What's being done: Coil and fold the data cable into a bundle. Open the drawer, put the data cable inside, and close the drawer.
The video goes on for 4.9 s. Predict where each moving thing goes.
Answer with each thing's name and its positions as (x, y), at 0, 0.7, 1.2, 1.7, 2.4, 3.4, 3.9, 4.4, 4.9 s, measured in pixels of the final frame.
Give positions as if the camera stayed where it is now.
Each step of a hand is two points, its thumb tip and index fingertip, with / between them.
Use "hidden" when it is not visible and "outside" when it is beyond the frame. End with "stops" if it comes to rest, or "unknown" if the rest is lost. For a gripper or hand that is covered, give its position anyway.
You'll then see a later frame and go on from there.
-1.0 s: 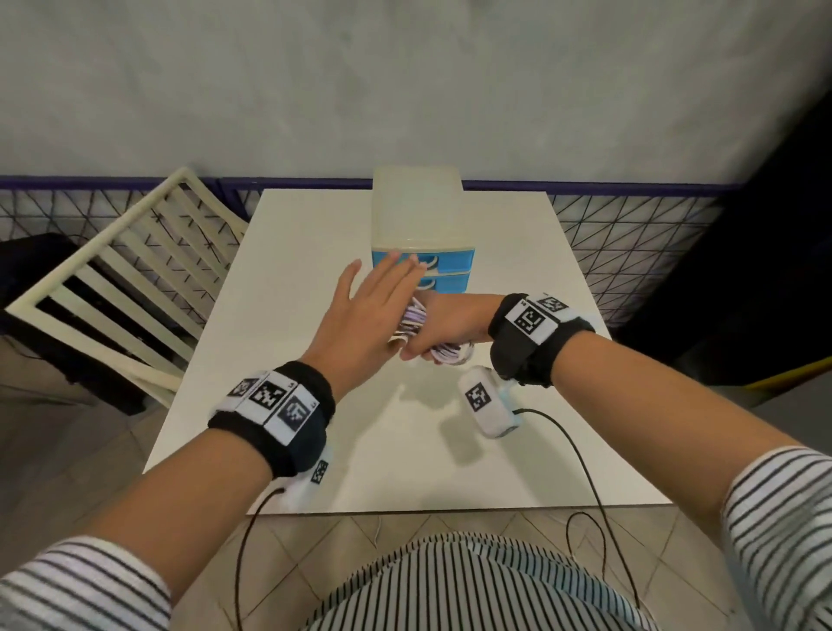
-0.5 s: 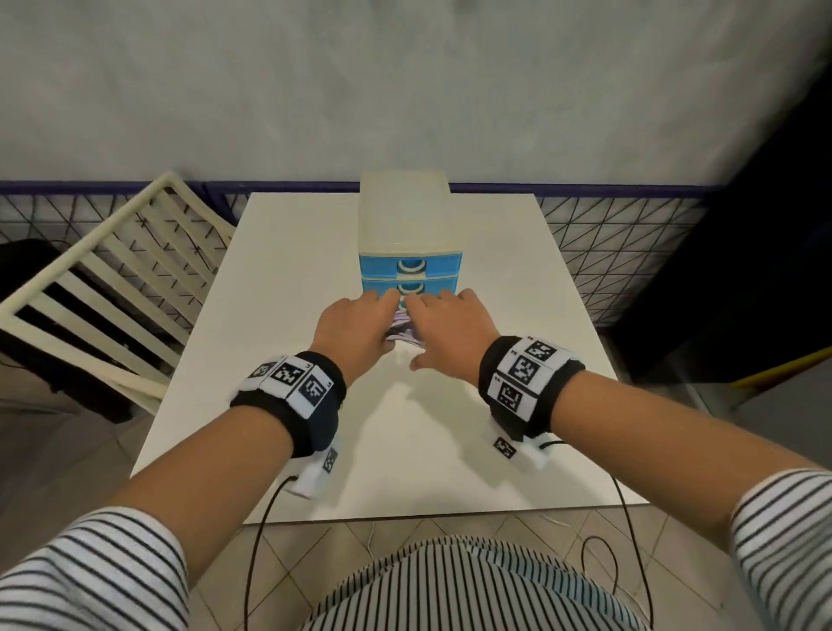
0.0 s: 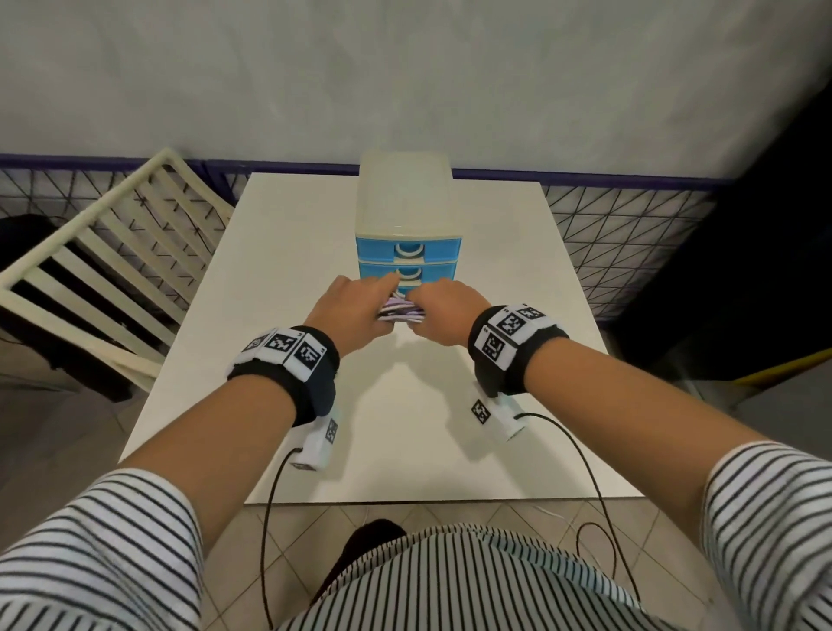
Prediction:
white and purple data cable bundle: (402, 310) (438, 261) (439, 245) (454, 264) (408, 255) (394, 250) (397, 256) (404, 250) hidden
blue top drawer with white handle: (408, 250) (408, 250) (400, 248) (399, 262) (402, 270) (402, 270) (395, 271) (397, 265) (407, 245)
left hand: (393, 317)/(389, 300) (364, 258)/(382, 222) (357, 252)/(381, 222) (370, 245)/(374, 229) (388, 273)/(380, 238) (381, 286)/(365, 282) (383, 281)/(367, 254) (387, 280)/(383, 238) (385, 236)/(385, 229)
right hand: (410, 317)/(415, 314) (413, 270)/(413, 279) (406, 247)/(410, 260) (426, 284)/(427, 288) (434, 269)/(444, 268) (369, 251)/(418, 257) (393, 263)/(419, 245) (387, 276)/(411, 286) (428, 242)/(418, 232)

